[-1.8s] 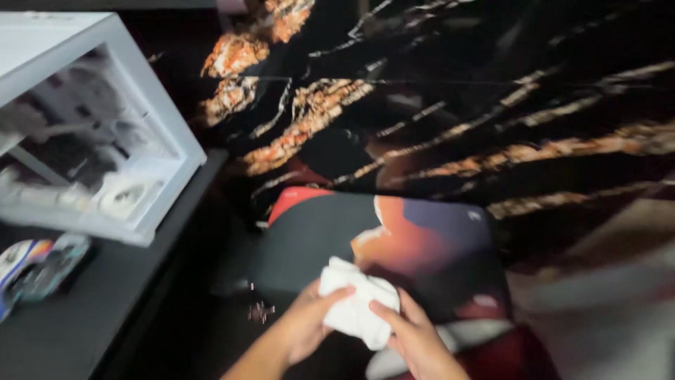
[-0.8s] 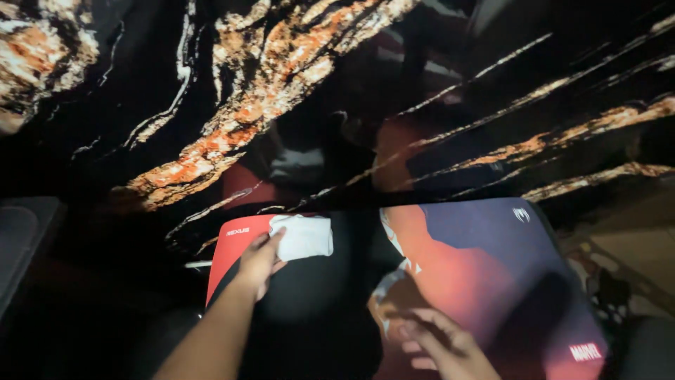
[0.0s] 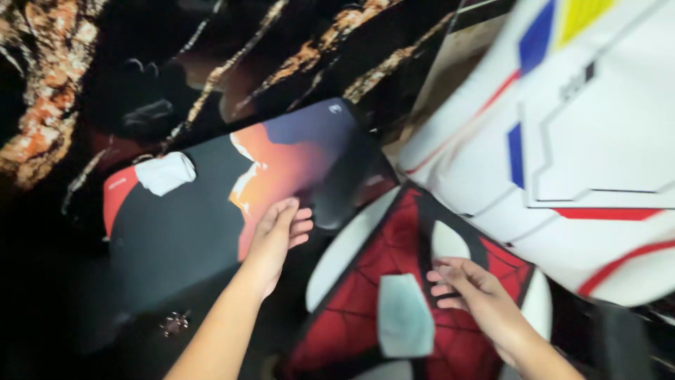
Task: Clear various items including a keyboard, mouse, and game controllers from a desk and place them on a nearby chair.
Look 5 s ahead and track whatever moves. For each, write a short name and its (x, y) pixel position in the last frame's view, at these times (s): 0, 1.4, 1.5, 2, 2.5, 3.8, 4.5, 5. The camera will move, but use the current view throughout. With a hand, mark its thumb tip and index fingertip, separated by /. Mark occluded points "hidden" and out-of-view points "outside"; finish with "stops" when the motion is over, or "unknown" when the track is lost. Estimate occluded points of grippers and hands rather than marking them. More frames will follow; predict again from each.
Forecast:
pale green folded cloth: (405, 316) outside outside hidden outside outside outside outside
right hand: (446, 266)/(433, 265) outside/(524, 307) outside/(423, 310) outside outside outside outside unknown

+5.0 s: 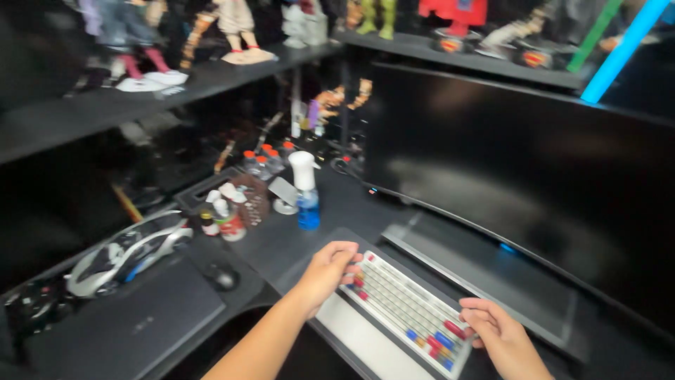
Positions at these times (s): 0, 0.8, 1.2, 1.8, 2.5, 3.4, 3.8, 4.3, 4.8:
spray bottle with blue liquid and white top: (306, 192) (306, 192) (307, 187) (357, 193) outside outside stops
left hand: (352, 249)/(357, 249) (233, 164)/(241, 164) (295, 155)/(290, 143) (350, 159)/(362, 147) outside (639, 335)/(653, 336) (443, 215)/(465, 227) (451, 214)/(480, 237) (449, 227)/(484, 247)
right hand: (470, 314)/(465, 307) (321, 172)/(321, 173) (299, 156)/(297, 132) (346, 153)/(360, 139) outside outside (572, 159)/(585, 145) (557, 88)/(572, 119) (544, 110)/(561, 137)

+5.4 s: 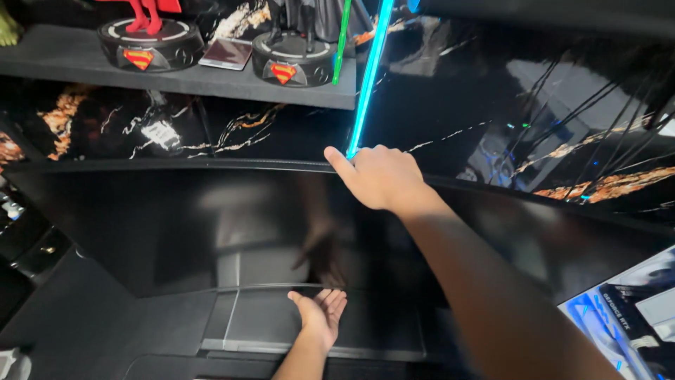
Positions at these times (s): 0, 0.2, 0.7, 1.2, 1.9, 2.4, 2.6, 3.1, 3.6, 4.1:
left hand: (291, 293)/(333, 289) (291, 294)/(333, 289) (292, 296)/(332, 292) (214, 306)/(215, 306) (204, 326)/(205, 321) (194, 348)/(213, 330) (195, 366)/(208, 344) (201, 364)/(201, 352) (195, 372)/(200, 357) outside/(165, 354)
right hand: (330, 154)/(362, 178) (331, 155)/(363, 182) (331, 158)/(361, 184) (418, 311)/(422, 307) (438, 373)/(439, 358) (442, 376)/(447, 352) (442, 378)/(453, 350) outside/(455, 353) outside/(457, 362) outside/(411, 373)

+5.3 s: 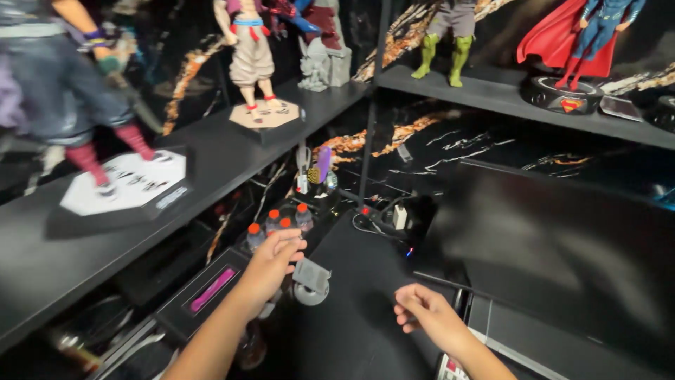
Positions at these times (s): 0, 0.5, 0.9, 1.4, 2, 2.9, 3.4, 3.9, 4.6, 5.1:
black desk organizer with ruler, comb and brush: (314, 192) (314, 192) (314, 192) (314, 192) (313, 197) (327, 192) (347, 221) (364, 270) (405, 347) (404, 336)
left hand: (294, 244)/(299, 235) (316, 210)/(319, 205) (298, 197)/(301, 195) (289, 189)/(283, 190) (295, 191)/(290, 190) (307, 187)/(308, 188) (328, 221)/(327, 219) (349, 271)/(342, 253) (371, 333)/(377, 324) (354, 306)/(358, 297)
right hand: (403, 296)/(397, 302) (376, 258)/(370, 257) (349, 218)/(344, 224) (331, 189)/(342, 193) (330, 192)/(337, 189) (344, 190)/(356, 180) (368, 222)/(380, 210) (390, 275)/(400, 255) (433, 358)/(443, 331) (441, 335)/(446, 324)

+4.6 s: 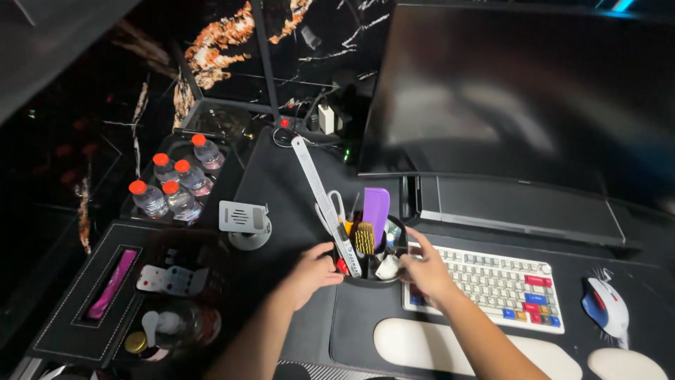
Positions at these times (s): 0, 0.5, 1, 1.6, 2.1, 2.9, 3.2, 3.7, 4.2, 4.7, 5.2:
black rounded square organizer base: (224, 125) (224, 125) (224, 125) (224, 125) (224, 125) (222, 129) (222, 132) (232, 125) (230, 103) (236, 88) (231, 66)
left hand: (332, 260)/(336, 246) (305, 239)/(307, 227) (172, 132)/(189, 125) (180, 110)/(186, 108) (187, 119)/(192, 117) (192, 106)/(195, 124) (190, 98)/(193, 114) (203, 86)/(208, 103) (198, 130)/(203, 117) (193, 136)/(194, 134) (150, 90)/(175, 104)
right hand: (402, 259)/(404, 229) (408, 236)/(409, 222) (299, 87)/(281, 90) (241, 114)/(243, 125) (247, 131)/(250, 139) (237, 139)/(241, 154) (239, 149)/(244, 159) (248, 144)/(253, 151) (247, 111)/(258, 112) (259, 97)/(272, 105) (252, 74)/(255, 87)

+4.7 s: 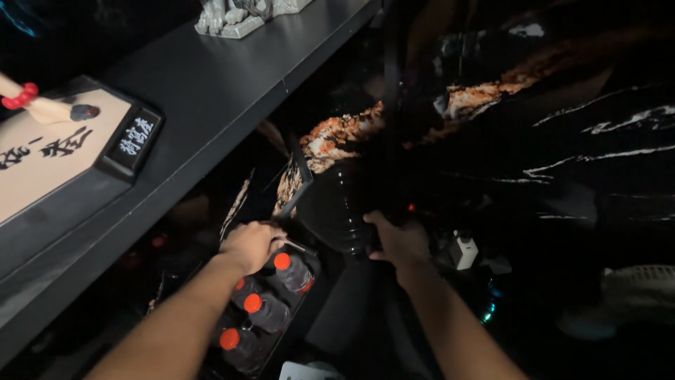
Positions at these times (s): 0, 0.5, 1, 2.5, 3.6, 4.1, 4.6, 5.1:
black rounded square organizer base: (340, 206) (326, 216) outside outside outside hidden hidden hidden
left hand: (281, 245)/(284, 238) (223, 229)/(255, 233) outside unknown
right hand: (369, 217)/(386, 219) (360, 221)/(362, 226) (295, 342)/(331, 344) outside outside unknown

